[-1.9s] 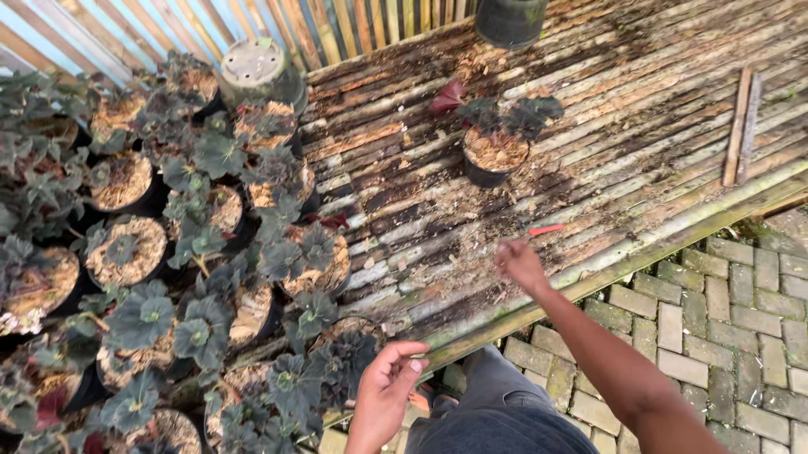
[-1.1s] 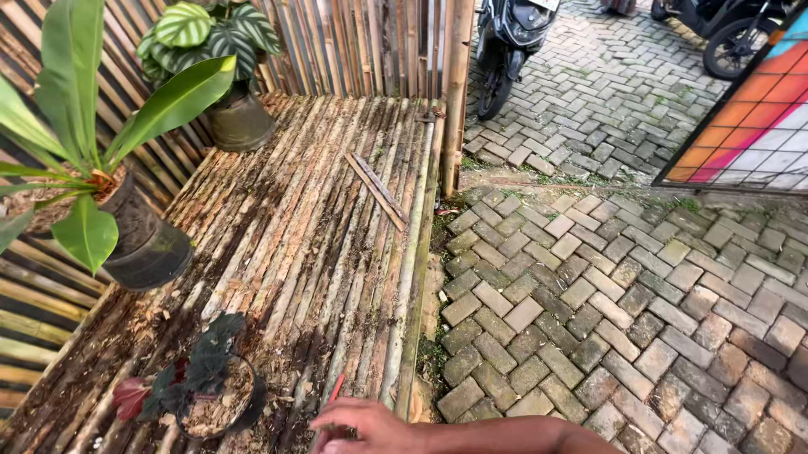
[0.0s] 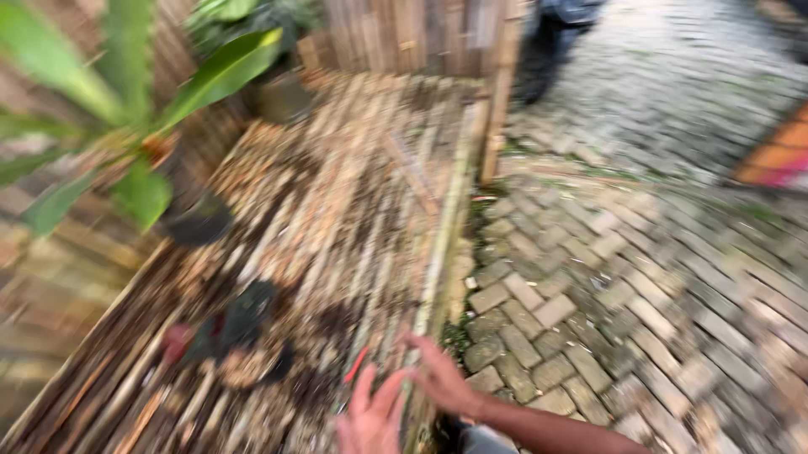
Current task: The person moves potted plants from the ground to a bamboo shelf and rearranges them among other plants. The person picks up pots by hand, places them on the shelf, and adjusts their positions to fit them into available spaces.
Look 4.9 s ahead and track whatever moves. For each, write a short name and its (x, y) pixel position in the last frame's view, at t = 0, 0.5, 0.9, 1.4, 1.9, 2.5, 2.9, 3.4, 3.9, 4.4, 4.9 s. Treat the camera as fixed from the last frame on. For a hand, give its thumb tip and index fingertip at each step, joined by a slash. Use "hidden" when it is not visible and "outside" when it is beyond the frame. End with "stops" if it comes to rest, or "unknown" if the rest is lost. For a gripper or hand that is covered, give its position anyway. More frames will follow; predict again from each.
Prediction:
small potted begonia with a red leaf: (250, 356) (250, 356) (250, 356) (208, 370) outside outside outside outside outside outside outside
left hand: (333, 415)/(366, 379) outside/(371, 420) (310, 396)/(314, 366) outside outside outside outside outside outside outside outside
right hand: (407, 372)/(405, 337) (357, 348)/(347, 336) (274, 340)/(276, 327) (252, 350)/(257, 343) (48, 393)/(60, 374) (17, 412)/(40, 392) (14, 413)/(36, 390) (18, 414)/(38, 398) (17, 413)/(41, 391) (12, 418)/(38, 393) (10, 417)/(39, 392)

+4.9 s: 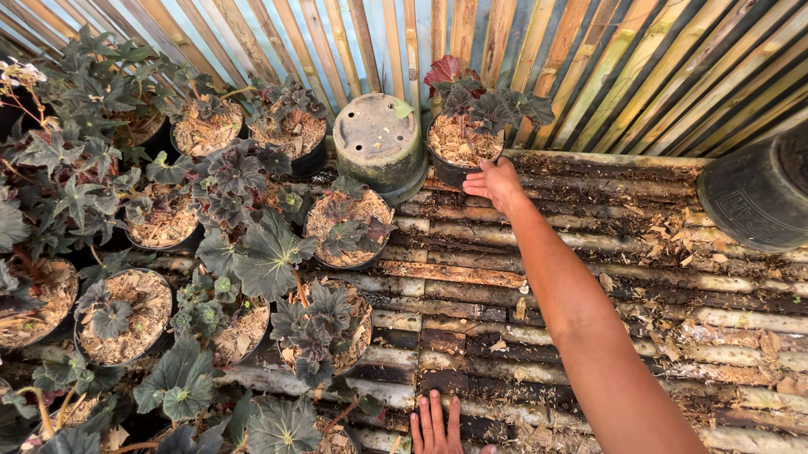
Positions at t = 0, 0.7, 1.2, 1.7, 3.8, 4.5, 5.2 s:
left hand: (489, 441)/(452, 397) (489, 442)/(453, 398) (468, 426)/(454, 396) (491, 445)/(449, 398) outside outside/(503, 435) outside
right hand: (487, 160)/(507, 159) (495, 156)/(511, 148) (498, 156)/(513, 149) (493, 185)/(499, 177) unknown

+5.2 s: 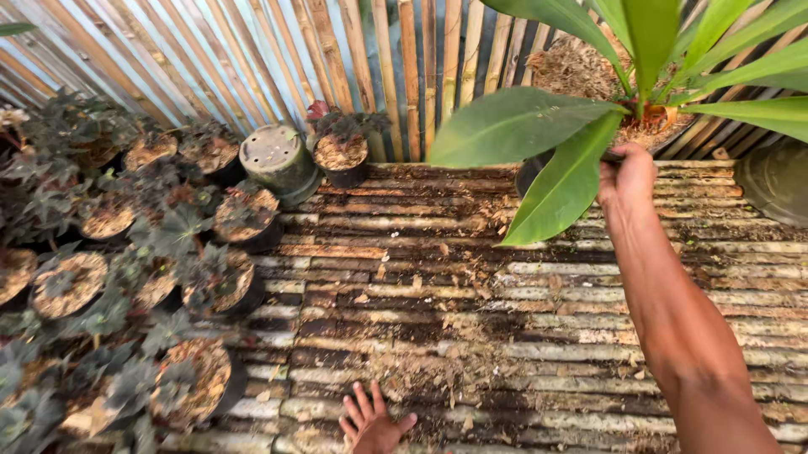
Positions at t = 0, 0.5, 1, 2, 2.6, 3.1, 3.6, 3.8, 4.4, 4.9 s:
large potted plant with long green leaves: (612, 101) (416, 221) (285, 182) (265, 110) (265, 100) stops
left hand: (416, 416)/(371, 380) (371, 289)/(384, 274) (208, 229)/(229, 214) (175, 131)/(193, 125) (193, 125)/(205, 117) (193, 126)/(201, 124) (312, 237)/(323, 241) (360, 313)/(384, 313) outside outside
right hand: (620, 146)/(619, 150) (420, 282)/(416, 277) (298, 201)/(313, 193) (261, 134)/(272, 124) (269, 114)/(283, 103) (265, 109)/(281, 107) (342, 288)/(344, 276) (381, 354)/(394, 323) outside outside

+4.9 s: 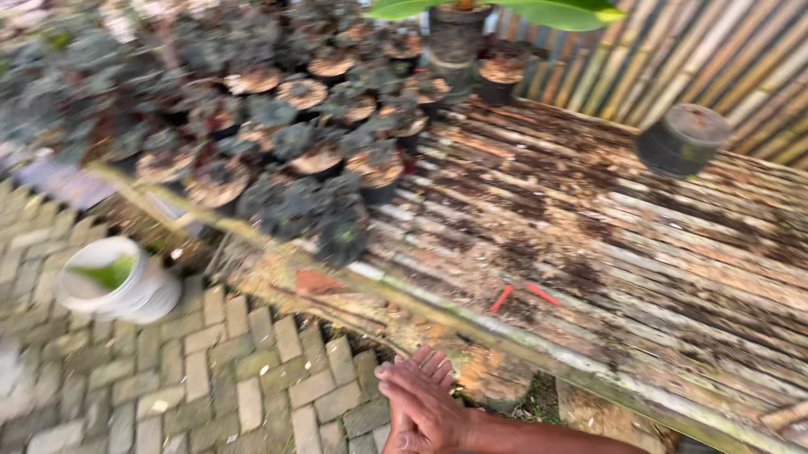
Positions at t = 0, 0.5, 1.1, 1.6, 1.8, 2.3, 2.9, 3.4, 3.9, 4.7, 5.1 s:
left hand: (392, 367)/(419, 348) outside outside outside unknown
right hand: (397, 431)/(384, 381) outside outside outside outside outside unknown

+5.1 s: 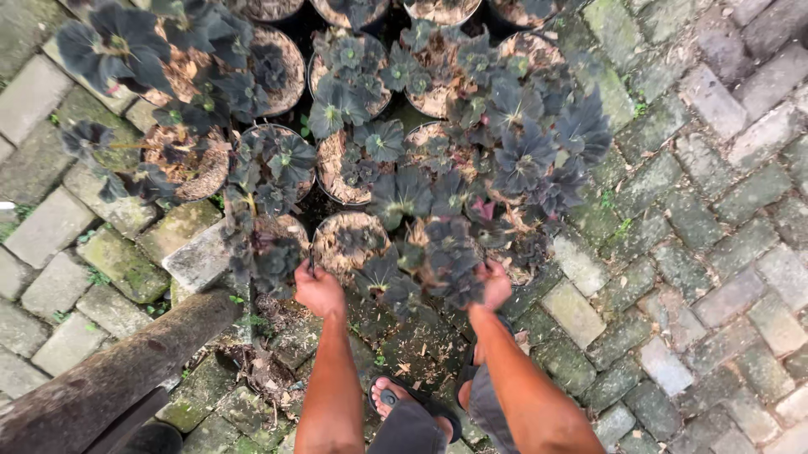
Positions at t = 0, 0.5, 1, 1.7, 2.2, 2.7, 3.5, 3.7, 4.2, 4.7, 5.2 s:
potted begonia with compact curly leaves: (271, 246) (279, 338) outside outside outside outside outside outside outside outside outside
potted begonia with sparse leaves: (351, 248) (383, 360) outside outside outside outside outside outside outside outside outside
pair of leafy dark potted begonias: (470, 246) (577, 358) outside outside outside outside outside outside outside outside outside
left hand: (316, 271)/(306, 263) (336, 393)/(325, 380) outside outside outside outside outside outside outside outside outside
right hand: (481, 262)/(487, 255) (640, 388)/(629, 373) outside outside outside outside outside outside outside outside outside

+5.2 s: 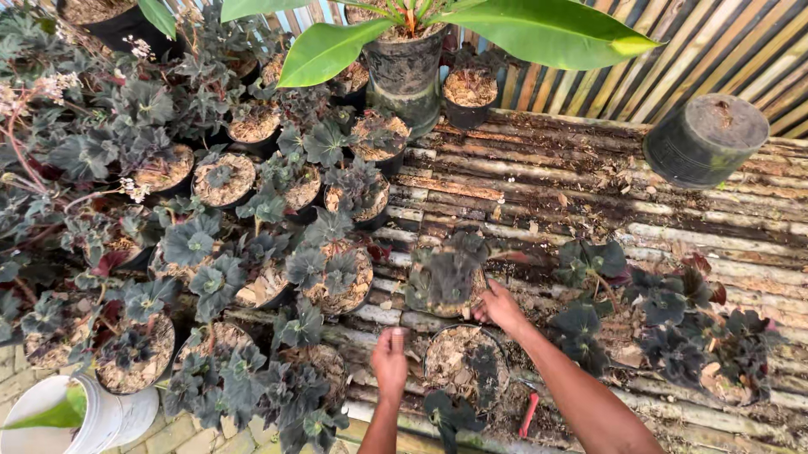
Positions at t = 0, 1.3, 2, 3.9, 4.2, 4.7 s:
potted begonia with compact curly leaves: (449, 280) (448, 154) stops
left hand: (406, 332)/(407, 325) (416, 347)/(394, 315) (416, 345)/(395, 314) unknown
right hand: (482, 290)/(485, 278) (478, 150)/(473, 153) (477, 154)/(482, 155) (492, 100)/(503, 104) (511, 171)/(514, 170) (511, 376)/(512, 354)

